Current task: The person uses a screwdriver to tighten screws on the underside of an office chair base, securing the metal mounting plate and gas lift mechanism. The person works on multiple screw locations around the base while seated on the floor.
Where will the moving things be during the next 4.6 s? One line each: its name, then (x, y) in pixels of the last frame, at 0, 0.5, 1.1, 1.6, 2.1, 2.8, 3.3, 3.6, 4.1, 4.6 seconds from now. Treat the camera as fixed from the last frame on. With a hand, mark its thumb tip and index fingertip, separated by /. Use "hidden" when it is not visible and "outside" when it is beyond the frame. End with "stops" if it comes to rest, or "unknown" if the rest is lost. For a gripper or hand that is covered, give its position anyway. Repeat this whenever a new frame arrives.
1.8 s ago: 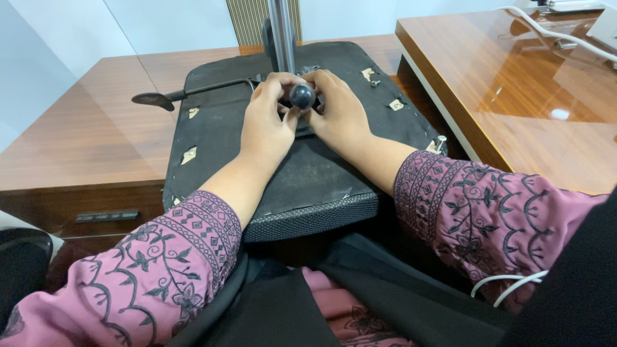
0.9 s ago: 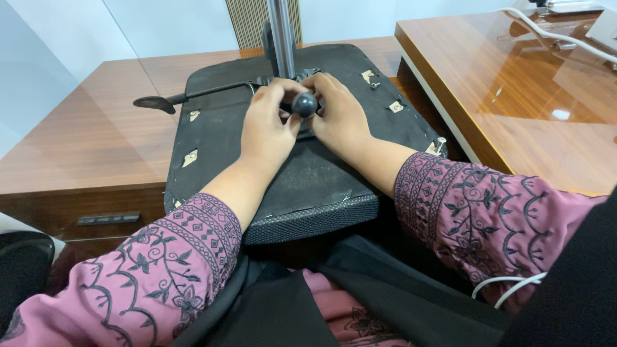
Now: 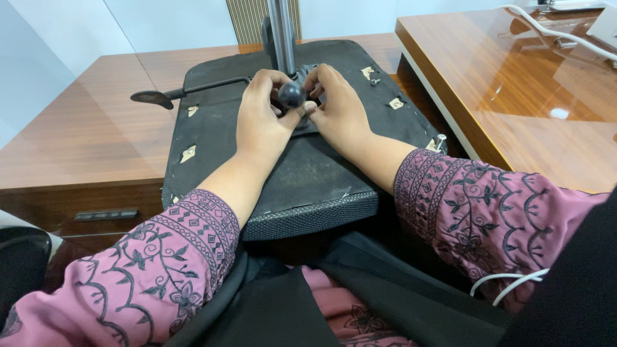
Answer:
left hand: (314, 106)/(286, 89) (310, 105)/(283, 88) (314, 108)/(284, 90) (311, 105)/(281, 91) (312, 106)/(280, 92) (306, 103)/(291, 84) (307, 107)/(295, 84) (311, 109)/(281, 94) (313, 110)/(283, 95) (300, 103)/(287, 93)

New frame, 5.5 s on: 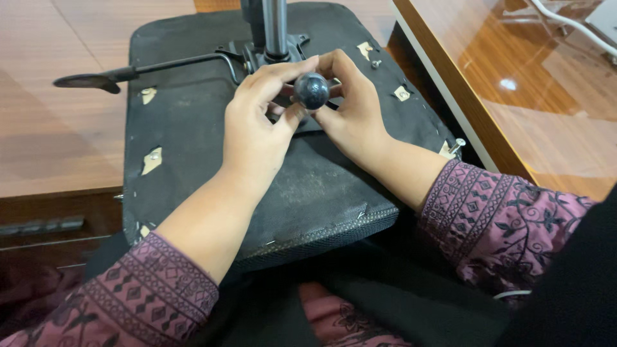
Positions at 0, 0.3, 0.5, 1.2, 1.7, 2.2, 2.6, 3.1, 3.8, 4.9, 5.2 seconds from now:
black-handled screwdriver: (310, 92) (301, 100) (301, 98) (304, 103) (294, 101) (294, 95) (302, 97) (287, 96) (291, 87) (294, 94) (294, 87)
left hand: (312, 107)/(313, 62) (317, 105)/(300, 81) (309, 107)/(310, 72) (306, 109)/(300, 84) (315, 104)/(287, 85) (319, 105)/(303, 76) (320, 109)/(309, 74) (324, 103)/(286, 76) (315, 101)/(296, 64) (307, 107)/(293, 74) (300, 100)/(292, 65)
right hand: (303, 98)/(311, 72) (298, 110)/(309, 78) (298, 99)/(307, 76) (291, 105)/(302, 80) (289, 112)/(303, 78) (300, 102)/(305, 77) (298, 102)/(306, 66) (295, 109)/(295, 77) (299, 100)/(299, 77) (289, 108)/(299, 67) (294, 105)/(293, 75)

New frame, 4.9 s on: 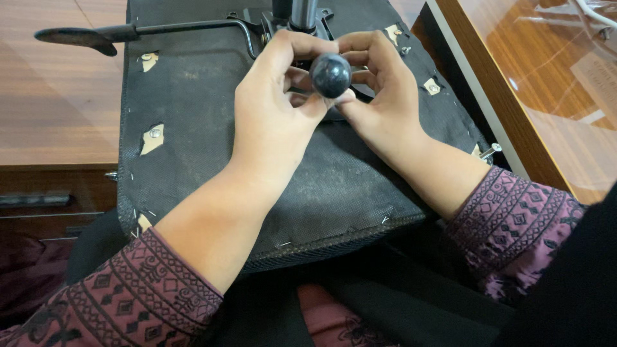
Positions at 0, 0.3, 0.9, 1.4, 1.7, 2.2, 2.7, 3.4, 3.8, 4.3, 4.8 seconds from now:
black-handled screwdriver: (330, 75) (331, 67) (327, 75) (337, 64) (329, 44) (346, 19) (352, 13) (362, 3) (344, 14) (337, 35) (331, 83)
left hand: (342, 91)/(334, 51) (337, 83)/(335, 41) (335, 87)/(332, 53) (338, 84)/(316, 55) (341, 72)/(327, 29) outside outside/(328, 14) (369, 30)/outside (362, 53)/(331, 24) (351, 76)/(319, 33) (339, 87)/(342, 68)
right hand: (322, 91)/(337, 45) (327, 88)/(329, 53) (324, 89)/(335, 57) (331, 83)/(342, 49) (332, 74)/(336, 47) (335, 71)/(341, 37) (341, 53)/(336, 40) (346, 56)/(345, 42) (339, 62)/(339, 58) (334, 71)/(331, 54) (325, 82)/(328, 69)

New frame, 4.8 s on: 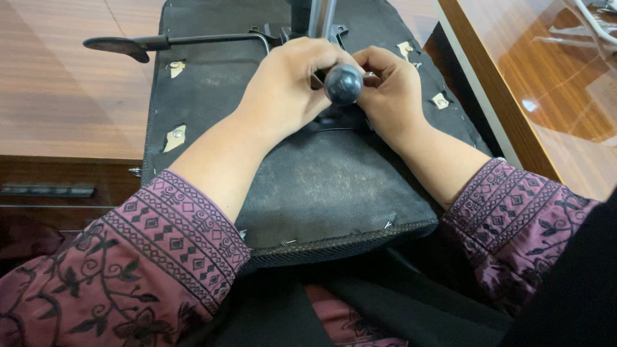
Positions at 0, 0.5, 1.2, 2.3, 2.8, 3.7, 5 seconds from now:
black-handled screwdriver: (342, 84) (358, 53) (356, 52) (337, 32) (346, 46) (320, 36) (315, 30)
left hand: (349, 87)/(352, 69) (352, 86)/(346, 49) (350, 77)/(350, 54) (362, 75)/(354, 46) (380, 87)/(372, 50) (337, 35)/(317, 25) (327, 31)/(308, 1)
right hand: (337, 83)/(340, 72) (342, 78)/(343, 62) (325, 106)/(357, 30) (344, 96)/(361, 17) (403, 113)/(392, 94) (370, 102)/(369, 93) (351, 109)/(356, 97)

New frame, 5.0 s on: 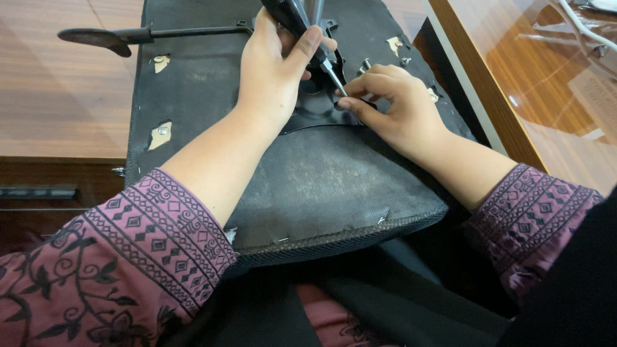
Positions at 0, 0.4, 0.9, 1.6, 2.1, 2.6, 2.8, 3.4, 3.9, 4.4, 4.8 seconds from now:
black-handled screwdriver: (304, 31) (302, 41) (311, 48) (329, 47) (371, 92) (372, 93) (369, 97) (366, 95) (356, 101) (374, 91) (384, 128)
left hand: (316, 31)/(296, 3) (323, 44)/(277, 12) (301, 29)/(268, 12) (331, 39)/(307, 19) (358, 93)/(384, 79) (346, 83)/(367, 68) (332, 69)/(342, 61) (224, 16)/(192, 11) (253, 43)/(246, 38) (273, 57)/(260, 41) (273, 53)/(249, 42)
right hand: (342, 109)/(346, 97) (330, 98)/(341, 86) (341, 82)/(348, 71) (348, 78)/(347, 64) (346, 88)/(353, 62) (346, 87)/(354, 69) (343, 88)/(356, 76) (339, 92)/(355, 78) (336, 96)/(352, 82) (354, 75)/(367, 72) (336, 110)/(349, 97)

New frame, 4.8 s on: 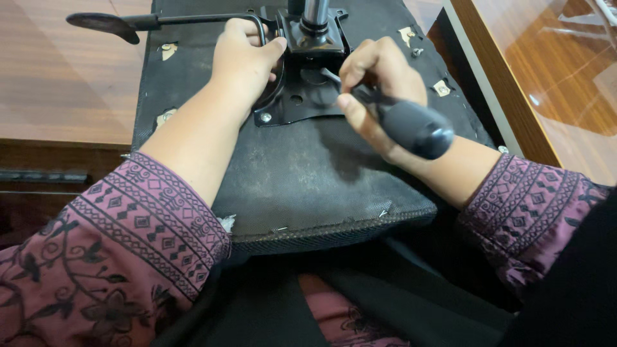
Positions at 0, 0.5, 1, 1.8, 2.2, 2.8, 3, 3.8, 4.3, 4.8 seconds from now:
black-handled screwdriver: (395, 116) (378, 108) (366, 54) (365, 68) (367, 72) (365, 63) (368, 56) (355, 58) (366, 46) (368, 45)
left hand: (282, 37)/(258, 26) (370, 128)/(384, 73) (363, 84)/(376, 25) (383, 95)/(382, 40) (385, 100)/(376, 48) (385, 87)/(387, 37) (379, 80)/(386, 36) (373, 75)/(378, 37) (374, 75)/(363, 26) (372, 75)/(363, 24)
right hand: (345, 96)/(359, 82) (332, 104)/(342, 76) (348, 87)/(340, 68) (353, 96)/(347, 71) (346, 94)/(341, 79) (347, 86)/(349, 68) (350, 85)/(356, 56) (348, 79)/(348, 61) (347, 75)/(357, 43) (350, 79)/(359, 37)

